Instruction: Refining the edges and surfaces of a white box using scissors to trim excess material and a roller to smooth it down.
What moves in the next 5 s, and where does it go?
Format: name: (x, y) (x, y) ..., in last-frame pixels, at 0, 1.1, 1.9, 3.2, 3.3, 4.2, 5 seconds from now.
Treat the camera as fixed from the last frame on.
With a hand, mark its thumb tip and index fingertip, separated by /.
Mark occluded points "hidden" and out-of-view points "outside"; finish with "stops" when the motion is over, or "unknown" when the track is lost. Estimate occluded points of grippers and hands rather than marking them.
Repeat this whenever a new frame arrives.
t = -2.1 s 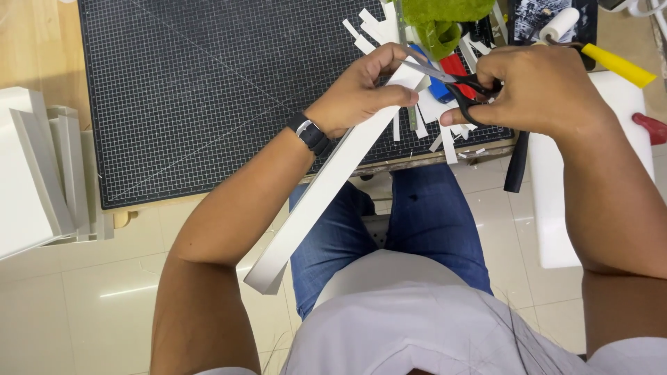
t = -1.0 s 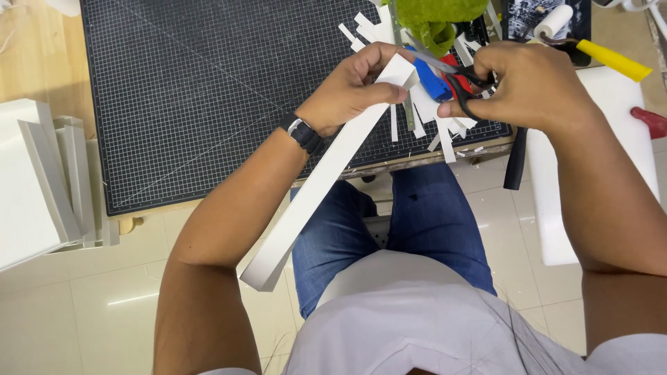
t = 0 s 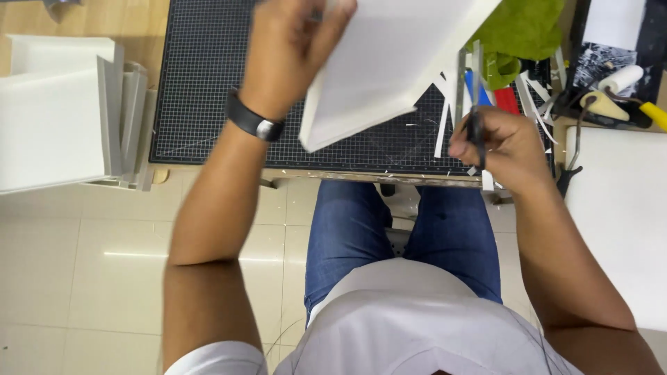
shallow white box: (384, 57) (349, 93) (353, 95) (334, 70) (333, 67) (333, 142) (379, 168)
black-handled scissors: (475, 112) (341, 173) (349, 172) (511, 48) (485, 52) (497, 55) (509, 77)
left hand: (345, 17)/(338, 6) (300, 134)/(291, 108) (300, 136)/(296, 110) (255, 51)/(246, 31) (255, 52)/(227, 14) (361, 9)/(379, 3) (452, 63)/(471, 52)
right hand: (446, 151)/(456, 142) (343, 211)/(354, 213) (351, 206)/(359, 207) (447, 53)/(486, 32) (434, 53)/(474, 37) (424, 87)/outside (499, 121)/(551, 91)

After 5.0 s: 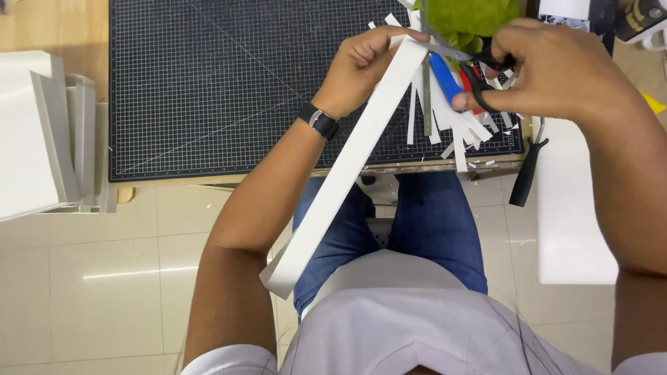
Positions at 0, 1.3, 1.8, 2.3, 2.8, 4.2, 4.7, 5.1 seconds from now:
shallow white box: (346, 167) (355, 176) (355, 175) (358, 177) (357, 178) (361, 182) (361, 182) (339, 95)
black-handled scissors: (467, 60) (469, 77) (472, 75) (481, 87) (476, 86) (473, 82) (506, 55) (463, 58)
left hand: (407, 52)/(425, 39) (422, 65)/(433, 73) (425, 69)/(442, 64) (429, 70)/(447, 69) (428, 71)/(443, 66) (434, 72)/(444, 80) (429, 75)/(442, 66) unknown
right hand: (462, 106)/(508, 71) (472, 115)/(512, 91) (473, 110)/(521, 94) (480, 129)/(520, 98) (478, 125)/(517, 98) (471, 121)/(517, 96) (473, 82)/(496, 67) (396, 84)/(449, 44)

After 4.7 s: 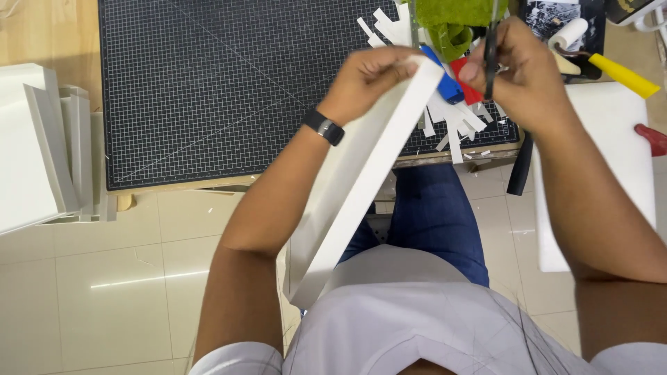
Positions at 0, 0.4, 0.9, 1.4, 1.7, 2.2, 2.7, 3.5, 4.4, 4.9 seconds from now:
shallow white box: (352, 179) (321, 96) (274, 63) (299, 84) (316, 94) (322, 96) (320, 97) (319, 101) (271, 101) (289, 111)
black-handled scissors: (491, 44) (445, 50) (437, 52) (439, 88) (433, 128) (434, 132) (435, 134) (516, 99) (454, 109) (463, 77)
right hand: (459, 73)/(482, 57) (380, 79)/(430, 36) (386, 71)/(424, 32) (409, 117)/(418, 101) (411, 156)/(417, 161) (413, 159)/(418, 164) (417, 161)/(419, 166) (443, 105)/(461, 90) (441, 128)/(464, 103) (451, 95)/(479, 101)

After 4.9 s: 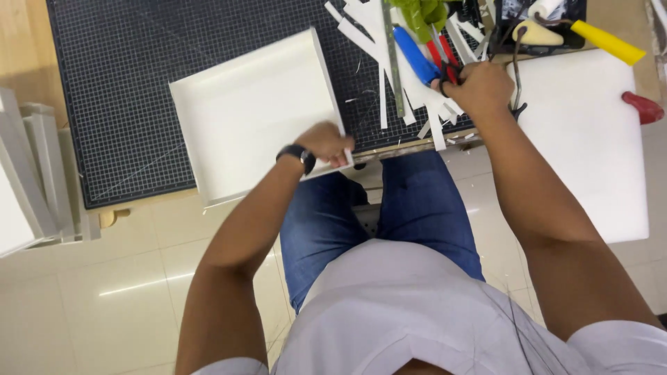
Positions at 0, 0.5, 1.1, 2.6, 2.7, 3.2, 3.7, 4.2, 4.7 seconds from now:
shallow white box: (258, 117) (259, 116) (271, 113) (271, 100) stops
black-handled scissors: (443, 60) (453, 59) (460, 59) stops
yellow-handled white roller: (578, 27) (578, 27) (587, 25) outside outside outside outside outside outside
left hand: (354, 139)/(345, 156) (348, 97)/(329, 66) (351, 72)/(333, 44) (472, 28)/(498, 11) (476, 28)/(499, 8) (441, 33)/(451, 6) (342, 80)/(335, 56) (352, 93)/(338, 60) (352, 92)/(337, 59)
right hand: (433, 80)/(462, 84) (462, 70)/(452, 62) (573, 22)/(595, 7) outside outside outside outside outside outside

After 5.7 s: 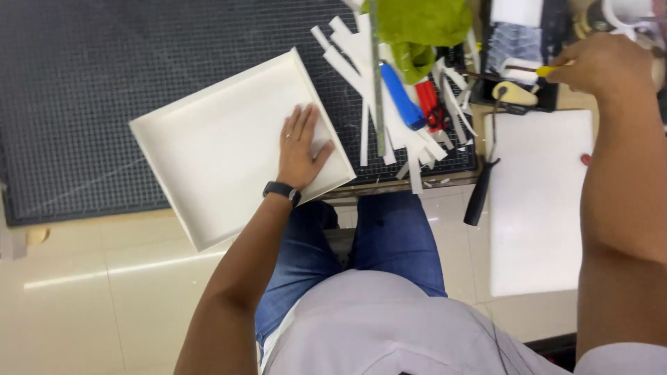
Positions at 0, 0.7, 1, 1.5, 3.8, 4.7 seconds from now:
shallow white box: (242, 148) (249, 152) (247, 152) (245, 148) (239, 155) (184, 143)
yellow-handled white roller: (544, 71) (333, 154) (323, 121) (314, 87) (367, 180) (445, 181)
left hand: (330, 142)/(315, 109) (270, 73)/(275, 24) (275, 56)/(279, 26) (267, 21)/(288, 27) (296, 101)/(295, 101) (181, 200)/(196, 174)
right hand: (543, 69)/(556, 57) (353, 173)/(340, 154) (334, 141)/(328, 117) (326, 109)/(320, 86) (383, 205)/(375, 186) (447, 210)/(458, 185)

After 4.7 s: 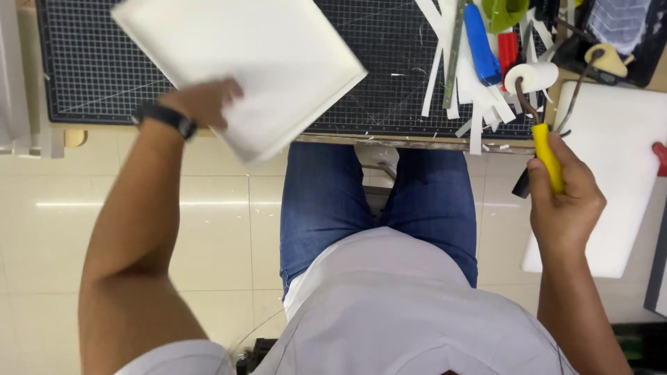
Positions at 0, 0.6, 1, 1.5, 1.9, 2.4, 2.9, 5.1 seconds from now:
shallow white box: (242, 57) (271, 79) (265, 98) (268, 98) (271, 93) (269, 93) (273, 96) (267, 83)
yellow-handled white roller: (540, 131) (523, 116) (432, 80) (431, 101) (384, 89) (350, 20) outside (417, 116)
left hand: (231, 120)/(248, 95) (324, 150)/(344, 105) (337, 94)/(320, 56) (374, 55)/(354, 17) outside outside outside (408, 24)/outside
right hand: (533, 163)/(556, 137) (502, 148)/(526, 130) (421, 111)/(431, 99) (434, 132)/(442, 102) (396, 116)/(390, 84) (362, 48)/(355, 14) (361, 23)/outside (427, 145)/(421, 117)

